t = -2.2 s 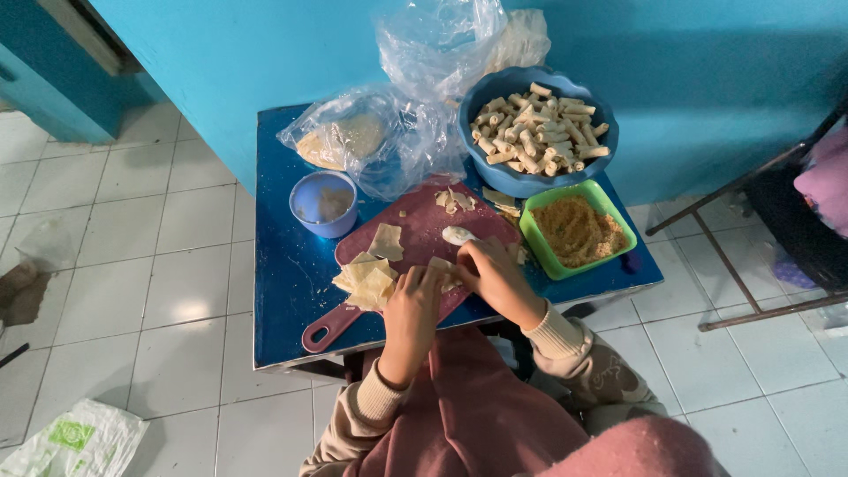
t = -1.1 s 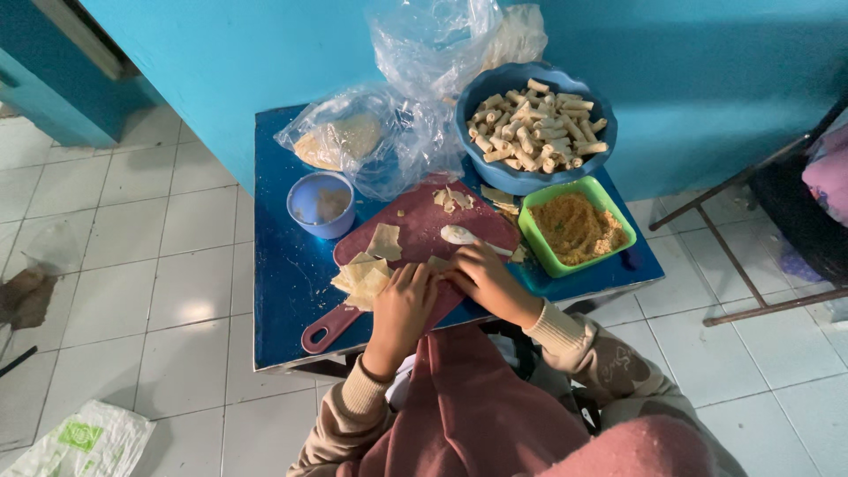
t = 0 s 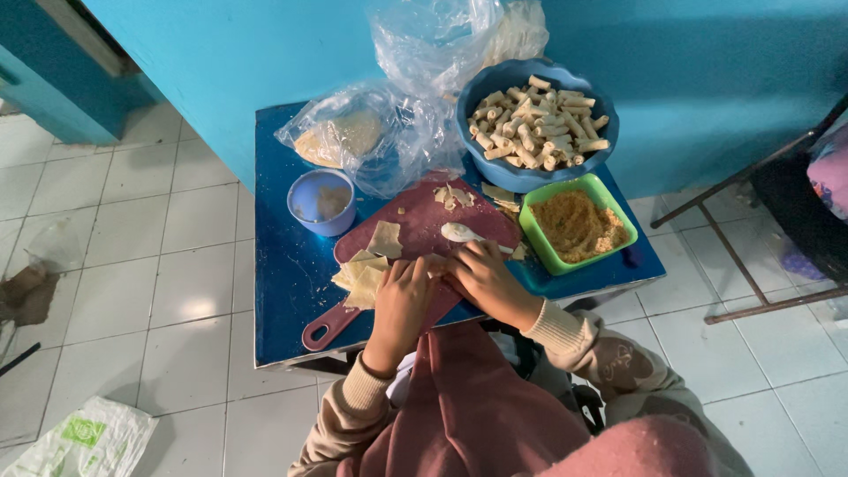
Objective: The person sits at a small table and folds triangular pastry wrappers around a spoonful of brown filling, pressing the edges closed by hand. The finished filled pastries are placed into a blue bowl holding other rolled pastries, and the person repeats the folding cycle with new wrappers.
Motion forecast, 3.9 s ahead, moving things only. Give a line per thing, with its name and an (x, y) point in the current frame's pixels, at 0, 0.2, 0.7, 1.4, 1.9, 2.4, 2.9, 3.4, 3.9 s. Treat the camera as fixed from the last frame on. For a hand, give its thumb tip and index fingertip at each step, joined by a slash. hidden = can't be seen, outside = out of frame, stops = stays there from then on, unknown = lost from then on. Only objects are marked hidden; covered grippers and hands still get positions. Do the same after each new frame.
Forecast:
white plastic spoon: (468, 236) (468, 236) (468, 236) (468, 236) (468, 236) (468, 236) (468, 236) (448, 246) (449, 248)
thin pastry wrapper: hidden hidden hidden hidden hidden hidden (416, 254) (436, 270) (439, 271)
left hand: (437, 277)/(431, 265) (435, 277)/(434, 258) (427, 280)/(428, 254) (378, 275)/(373, 248) (388, 284)/(376, 264) (360, 270)/(356, 265) (421, 252)/(413, 252) (424, 271)/(418, 263) (430, 278)/(424, 262)
right hand: (455, 280)/(445, 263) (457, 273)/(445, 257) (449, 271)/(440, 257) (447, 257)/(428, 238) (444, 261)/(448, 251) (427, 260)/(411, 243) (476, 243)/(467, 218) (476, 253)/(452, 246) (461, 265)/(452, 255)

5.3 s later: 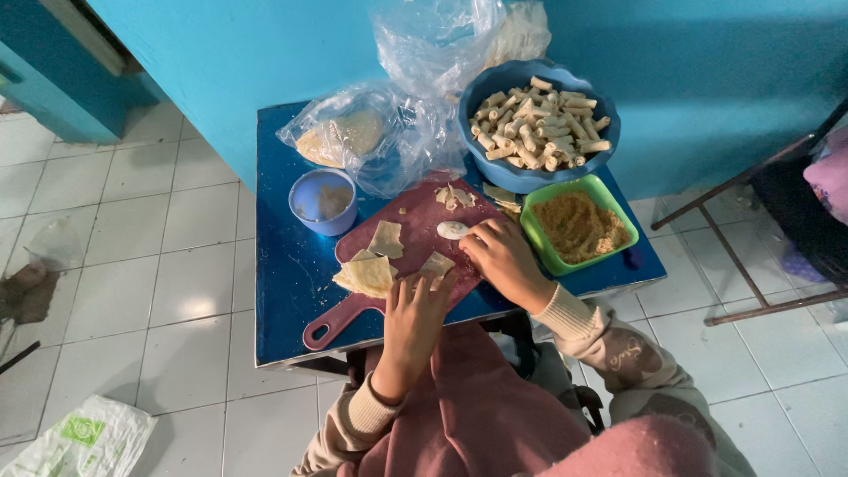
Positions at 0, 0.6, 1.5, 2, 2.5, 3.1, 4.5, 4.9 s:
thin pastry wrapper: (436, 269) (436, 267) (434, 272) (460, 243) (472, 248) (503, 232) hidden hidden
ragged pastry wrapper: (386, 238) (386, 238) (386, 238) (386, 238) (386, 238) (423, 246) (447, 263) (448, 264)
left hand: (443, 297)/(451, 271) (440, 295)/(444, 274) (420, 286)/(416, 267) (394, 282)/(389, 261) (369, 258)/(363, 246) (412, 243)/(403, 228) (447, 267)/(442, 250) (442, 274)/(430, 248)
right hand: (469, 253)/(467, 246) (498, 241)/(495, 236) (447, 265)/(452, 257) (476, 235)/(482, 232) (477, 243)/(467, 232) (521, 210)/(515, 208) (464, 265)/(455, 248) (468, 256)/(460, 240)

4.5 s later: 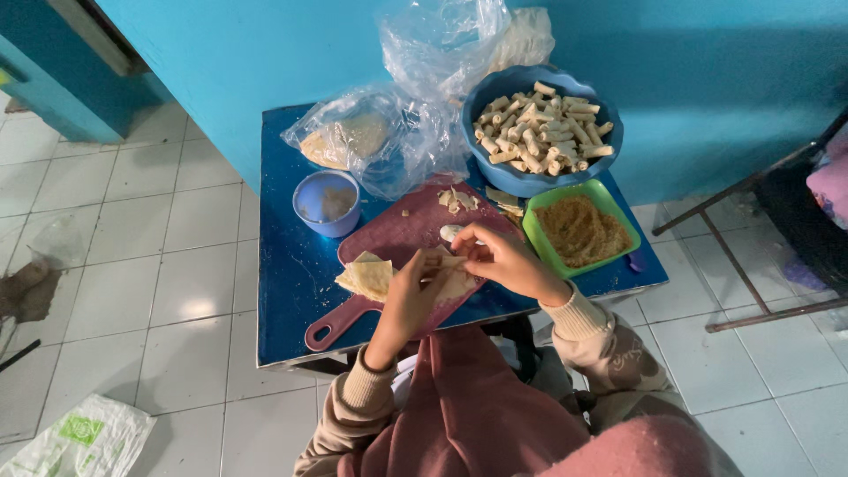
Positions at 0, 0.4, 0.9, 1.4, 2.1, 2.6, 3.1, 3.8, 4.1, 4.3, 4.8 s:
ragged pastry wrapper: (449, 266) (450, 267) (449, 273) (451, 273) (472, 258) (470, 261) (465, 266) (453, 280) (448, 279) (446, 278) (444, 270)
left hand: (448, 270)/(444, 253) (443, 277)/(432, 250) (436, 278)/(433, 263) (433, 275)/(430, 264) (427, 279)/(422, 255) (427, 268)/(430, 261) (449, 278)/(449, 262) (452, 276)/(447, 263) (447, 273)/(443, 264) (442, 268)/(441, 259) (449, 271)/(439, 254)
right hand: (466, 268)/(456, 251) (470, 259)/(462, 243) (464, 267)/(459, 248) (465, 265)/(462, 248) (489, 246)/(485, 236) (489, 248)/(481, 239) (484, 250)/(477, 240) (463, 278)/(455, 260) (462, 272)/(465, 264) (458, 276)/(458, 268) (452, 274)/(454, 259)

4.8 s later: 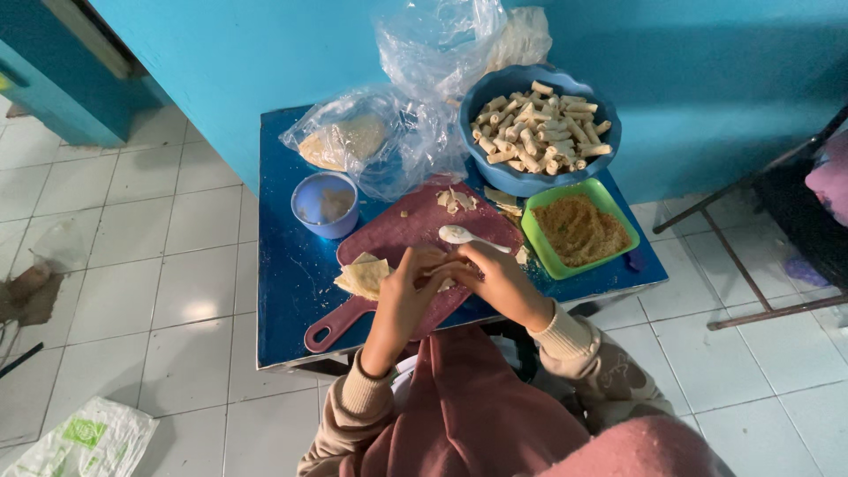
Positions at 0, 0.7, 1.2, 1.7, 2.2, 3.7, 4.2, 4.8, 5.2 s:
ragged pastry wrapper: (444, 270) (441, 254) (455, 275) (455, 273) (452, 274) (391, 245) (383, 236) stops
left hand: (448, 271)/(439, 254) (433, 257)/(426, 241) (448, 273)/(438, 254) (441, 292)/(439, 275) (434, 282)/(438, 274) (394, 241)/(381, 227) (380, 245)/(371, 212) (431, 293)/(438, 273) (432, 294)/(439, 274)
right hand: (452, 274)/(453, 259) (456, 259)/(461, 252) (458, 278)/(455, 242) (458, 269)/(461, 258) (458, 270)/(459, 259) (456, 262)/(448, 261) (448, 258)/(444, 251) (447, 257)/(446, 249) (488, 228)/(492, 227)

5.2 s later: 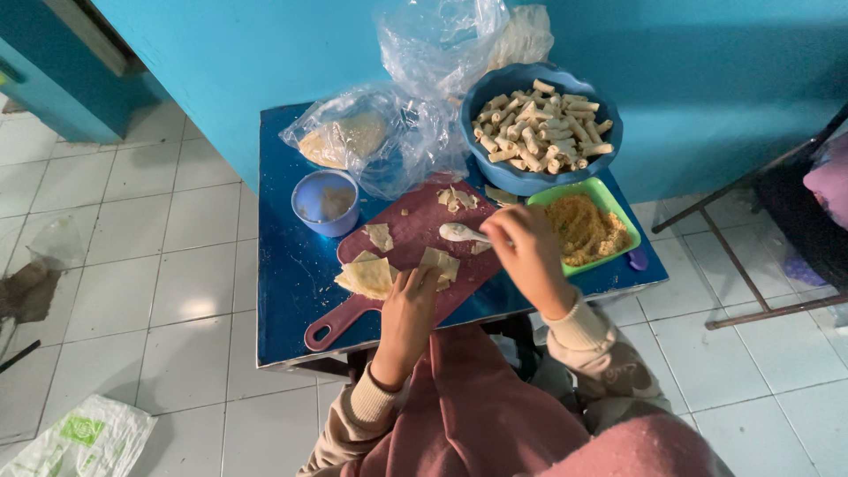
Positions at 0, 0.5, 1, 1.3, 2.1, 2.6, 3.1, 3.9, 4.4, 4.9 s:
white plastic spoon: (464, 233) (464, 233) (464, 233) (464, 233) (464, 233) (464, 233) (464, 233) (442, 243) (441, 240) (436, 241)
left hand: (432, 292)/(439, 273) (428, 292)/(439, 270) (424, 294)/(434, 268) (418, 283)/(404, 271) (428, 285)/(408, 273) (428, 283)/(408, 271) (429, 281)/(408, 263) (429, 285)/(420, 264) stops
right hand: (488, 227)/(492, 226) (562, 244)/(560, 237) (564, 234)/(562, 234) (562, 213)/(566, 217) (430, 274)/(438, 268) (429, 273)/(435, 265) (447, 264)/(444, 259) (465, 246)/(453, 243) (461, 252)/(449, 247) (461, 250)/(444, 244)

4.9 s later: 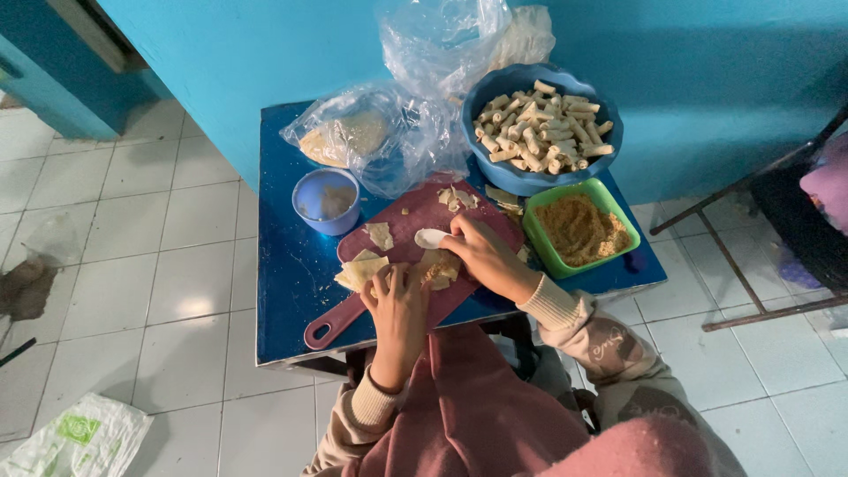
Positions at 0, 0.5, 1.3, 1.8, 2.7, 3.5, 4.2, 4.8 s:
white plastic spoon: (436, 240) (475, 220) stops
left hand: (427, 286)/(419, 265) (430, 280)/(408, 272) (434, 271)/(431, 265) (440, 278)/(437, 258) (433, 291)/(444, 267) (431, 292)/(443, 264) (431, 292)/(441, 263) (437, 273)/(431, 265)
right hand: (460, 250)/(444, 243) (495, 244)/(484, 231) (448, 259)/(450, 250) (440, 258)/(447, 248) (450, 263)/(439, 256) (455, 258)/(451, 248) (449, 265)/(447, 256) (451, 282)/(450, 266)

